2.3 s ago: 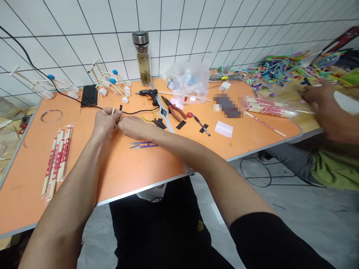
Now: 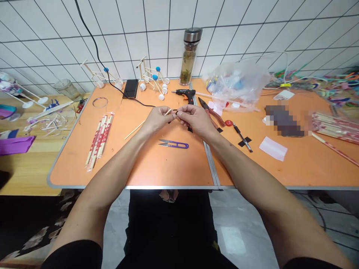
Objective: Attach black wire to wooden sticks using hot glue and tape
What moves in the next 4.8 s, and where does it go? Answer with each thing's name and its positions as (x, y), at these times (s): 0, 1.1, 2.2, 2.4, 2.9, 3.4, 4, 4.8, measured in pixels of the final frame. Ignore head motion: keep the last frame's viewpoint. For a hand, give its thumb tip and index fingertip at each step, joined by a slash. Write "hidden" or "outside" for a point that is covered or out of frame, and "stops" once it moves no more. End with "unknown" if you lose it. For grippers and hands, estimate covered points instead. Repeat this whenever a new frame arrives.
thin wooden stick: (148, 124) (146, 119) (150, 120) (153, 119) (147, 117) (148, 118) (152, 120) (147, 120)
short black strip: (175, 112) (176, 115) (174, 121) (179, 116) (175, 116) (175, 119) (177, 113) (173, 129)
left hand: (177, 116)/(174, 118) (179, 119)/(172, 121) (180, 121)/(169, 122) (176, 114)/(169, 118) (176, 114)/(171, 113) (177, 114)/(169, 115) (170, 113)/(172, 114) (164, 124)/(165, 126)
right hand: (174, 113)/(179, 114) (175, 113)/(180, 117) (179, 117)/(176, 120) (179, 117)/(180, 119) (176, 124)/(178, 124) (172, 121)/(174, 117) (176, 117)/(178, 117) (196, 103)/(192, 105)

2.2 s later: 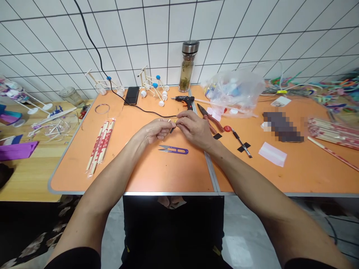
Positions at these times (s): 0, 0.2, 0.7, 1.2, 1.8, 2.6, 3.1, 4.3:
short black strip: (173, 127) (178, 122) (175, 123) (174, 125) (176, 119) (173, 135) stops
black hot glue gun: (186, 100) (186, 100) (186, 100) (186, 100) (186, 100) (186, 100) (187, 100) (169, 102)
left hand: (180, 127)/(169, 128) (175, 121)/(168, 124) (176, 121)/(171, 120) (176, 120)/(169, 122) (170, 119)/(171, 120) (164, 130)/(165, 132) (168, 117)/(168, 118) (169, 105)/(167, 107)
right hand: (179, 123)/(175, 127) (179, 123)/(180, 125) (175, 130)/(177, 130) (172, 127)/(174, 123) (175, 124)/(178, 124) (195, 110)/(191, 112) (187, 108)/(192, 103) (175, 116)/(177, 112)

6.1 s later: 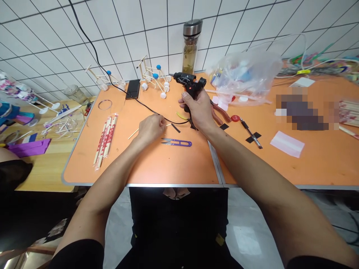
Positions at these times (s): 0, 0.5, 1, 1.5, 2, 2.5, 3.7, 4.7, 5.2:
thin wooden stick: (143, 126) (142, 123) (133, 120) stops
black hot glue gun: (191, 84) (191, 85) (189, 85) (183, 98) (181, 102) stops
left hand: (161, 127)/(164, 127) (151, 117)/(151, 115) (143, 113)/(142, 110) (153, 106)/(152, 109) (155, 105)/(156, 107) (155, 103)/(157, 106) stops
right hand: (179, 90)/(185, 89) (179, 91)/(185, 90) (177, 92)/(184, 91) (176, 105)/(180, 105) (174, 107)/(178, 110) stops

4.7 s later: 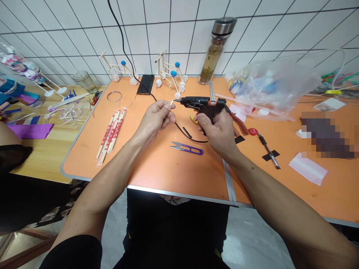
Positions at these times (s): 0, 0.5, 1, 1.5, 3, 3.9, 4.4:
left hand: (174, 102)/(174, 108) (174, 102)/(174, 108) (173, 102)/(174, 108) (173, 102)/(174, 108) (172, 104)/(172, 108) (172, 110)/(170, 113) (176, 118)/(173, 116)
right hand: (197, 113)/(197, 112) (197, 112)/(198, 113) (197, 112)/(197, 112) (197, 112)/(198, 113) (198, 108)/(204, 112) (198, 126)/(194, 127) (195, 136)/(193, 135)

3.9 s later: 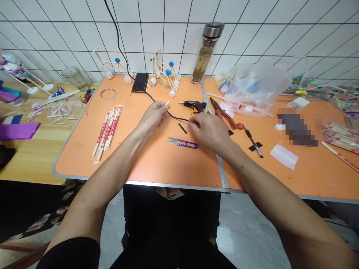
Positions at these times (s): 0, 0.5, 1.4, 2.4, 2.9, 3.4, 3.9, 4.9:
short black strip: (183, 129) (183, 128) (182, 121) (183, 116) (189, 110) stops
left hand: (168, 107)/(166, 109) (172, 114)/(170, 113) (176, 119)/(175, 116) (180, 117)/(177, 116) (180, 112)/(180, 115) (180, 112)/(180, 115) (181, 112)/(180, 116) (178, 110)/(176, 115)
right hand: (192, 122)/(189, 124) (190, 131)/(188, 131) (183, 128)/(188, 128) (181, 119)/(182, 120) (185, 109)/(188, 115) stops

